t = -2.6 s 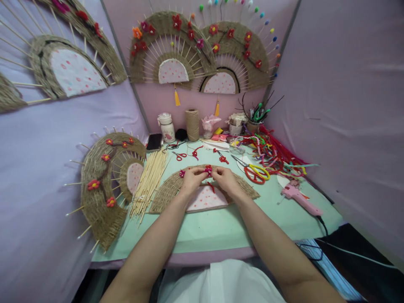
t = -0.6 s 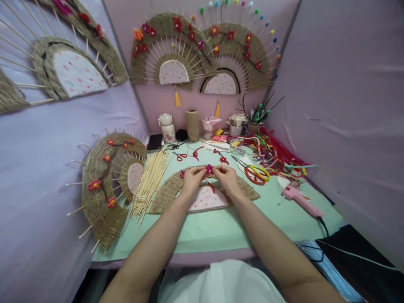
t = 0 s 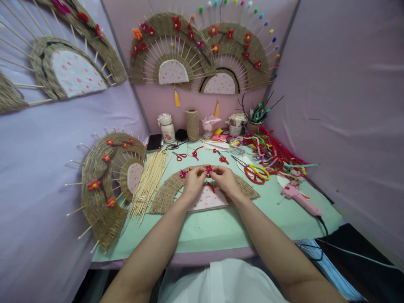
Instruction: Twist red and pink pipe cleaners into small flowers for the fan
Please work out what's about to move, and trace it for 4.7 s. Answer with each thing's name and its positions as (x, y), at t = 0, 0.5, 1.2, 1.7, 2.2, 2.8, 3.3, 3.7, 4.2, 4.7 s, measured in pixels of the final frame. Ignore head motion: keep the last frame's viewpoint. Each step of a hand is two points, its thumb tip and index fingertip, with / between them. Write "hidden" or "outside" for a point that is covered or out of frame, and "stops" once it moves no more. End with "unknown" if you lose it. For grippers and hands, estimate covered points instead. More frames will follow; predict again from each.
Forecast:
right hand: (211, 173)/(209, 172) (211, 178)/(210, 181) (211, 173)/(211, 174) (211, 172)/(210, 173) (211, 170)/(211, 169) (211, 170)/(208, 168) (211, 173)/(208, 173) (211, 174)/(209, 175) (214, 169)/(210, 167) (210, 174)/(206, 172)

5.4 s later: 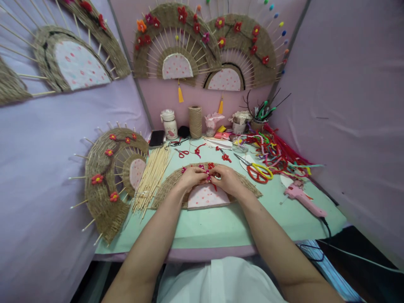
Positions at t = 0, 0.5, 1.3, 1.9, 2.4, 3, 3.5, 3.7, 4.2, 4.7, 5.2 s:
pink pipe cleaner flower: (208, 175) (211, 175) (208, 169) (210, 166) stops
left hand: (211, 176)/(210, 176) (211, 176)/(212, 175) (210, 170)/(210, 170) (209, 168)/(212, 165) (207, 165)/(211, 166) (209, 167)/(212, 167) (211, 166)/(214, 167) (213, 168)/(214, 167) (210, 169)/(212, 167) stops
right hand: (212, 177)/(210, 177) (214, 171)/(210, 171) (212, 173)/(209, 171) (214, 167)/(213, 166) (213, 168)/(212, 165) (215, 166)/(211, 165) (216, 166)/(212, 166) (215, 166)/(211, 167) (213, 167)/(210, 169) (220, 161)/(216, 161) (217, 163)/(214, 166)

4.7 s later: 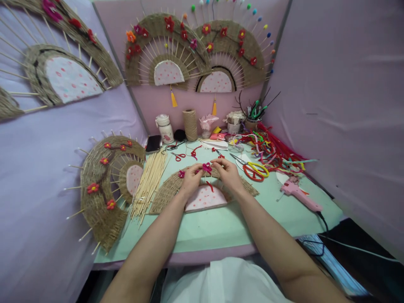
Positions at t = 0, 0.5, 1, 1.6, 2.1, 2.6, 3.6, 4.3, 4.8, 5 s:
right hand: (215, 163)/(211, 163) (212, 165)/(210, 168) (210, 172)/(215, 176) (211, 168)/(213, 173) (210, 168)/(208, 167) (210, 170)/(211, 174) (210, 167)/(209, 167) (210, 168)/(206, 170) (210, 166)/(208, 162) (213, 164)/(209, 162)

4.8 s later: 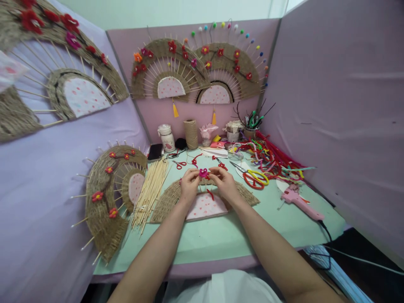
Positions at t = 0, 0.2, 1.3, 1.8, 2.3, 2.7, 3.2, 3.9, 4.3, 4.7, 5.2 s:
pink pipe cleaner flower: (204, 173) (206, 175) (207, 181) (203, 174) (205, 175) (203, 173) (205, 176) stops
left hand: (202, 175)/(204, 174) (203, 177)/(206, 176) (204, 181)/(210, 182) (203, 177)/(204, 176) (206, 181)/(206, 183) (203, 175)/(205, 174) (208, 179)/(209, 176) unknown
right hand: (211, 174)/(209, 170) (214, 172)/(210, 170) (209, 179)/(209, 179) (209, 177)/(206, 175) (209, 178)/(205, 179) (210, 177)/(207, 169) (214, 177)/(206, 177) (216, 174)/(211, 166) (213, 176)/(207, 174) (214, 176)/(210, 175) (214, 175)/(211, 177)

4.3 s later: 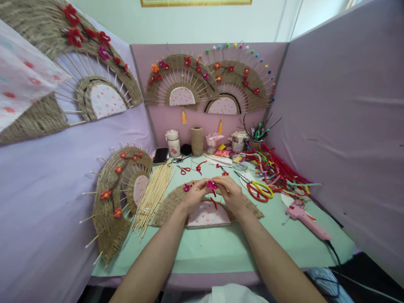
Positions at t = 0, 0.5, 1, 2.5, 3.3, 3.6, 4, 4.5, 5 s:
right hand: (219, 184)/(213, 181) (219, 184)/(216, 183) (220, 183)/(217, 185) (221, 178)/(217, 179) (216, 181)/(215, 184) (217, 182)/(216, 185) (219, 181)/(217, 185) (222, 178)/(221, 181) (216, 182)/(216, 186)

